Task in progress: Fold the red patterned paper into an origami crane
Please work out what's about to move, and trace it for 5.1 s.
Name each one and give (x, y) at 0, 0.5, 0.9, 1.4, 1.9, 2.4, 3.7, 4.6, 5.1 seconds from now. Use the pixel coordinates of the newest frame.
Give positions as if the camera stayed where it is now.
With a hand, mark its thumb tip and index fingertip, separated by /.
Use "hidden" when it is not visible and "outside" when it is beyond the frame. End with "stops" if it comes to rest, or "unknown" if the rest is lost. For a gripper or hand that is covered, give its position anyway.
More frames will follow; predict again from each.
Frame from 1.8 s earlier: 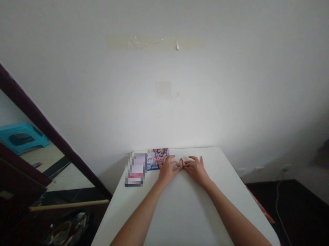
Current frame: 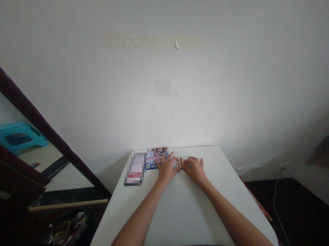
right hand: (184, 166)/(184, 166) (184, 166)/(182, 166) (183, 167)/(183, 166) (183, 168)/(183, 165) (183, 167)/(181, 161) (183, 167)/(181, 159) (186, 166)/(184, 164) stops

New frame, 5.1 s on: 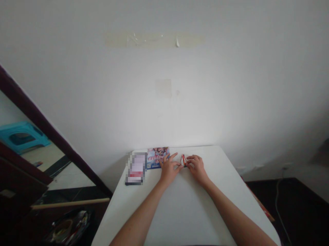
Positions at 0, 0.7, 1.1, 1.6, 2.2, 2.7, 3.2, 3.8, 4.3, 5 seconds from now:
left hand: (181, 167)/(182, 168) (180, 167)/(181, 168) (178, 166)/(179, 168) (180, 164)/(180, 161) stops

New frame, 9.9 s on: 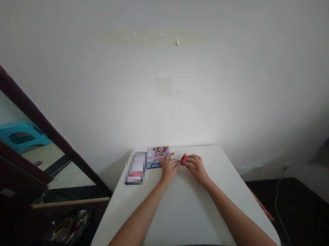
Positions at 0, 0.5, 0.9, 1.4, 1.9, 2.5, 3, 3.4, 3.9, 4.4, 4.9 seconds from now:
right hand: (185, 163)/(183, 163) (185, 163)/(186, 163) (185, 163)/(186, 163) (187, 161)/(187, 162) (188, 161)/(192, 159) (186, 162)/(190, 160) (186, 163)/(189, 158) (187, 162)/(186, 160) (186, 163)/(187, 163) (188, 160)/(187, 162) (188, 159)/(187, 160)

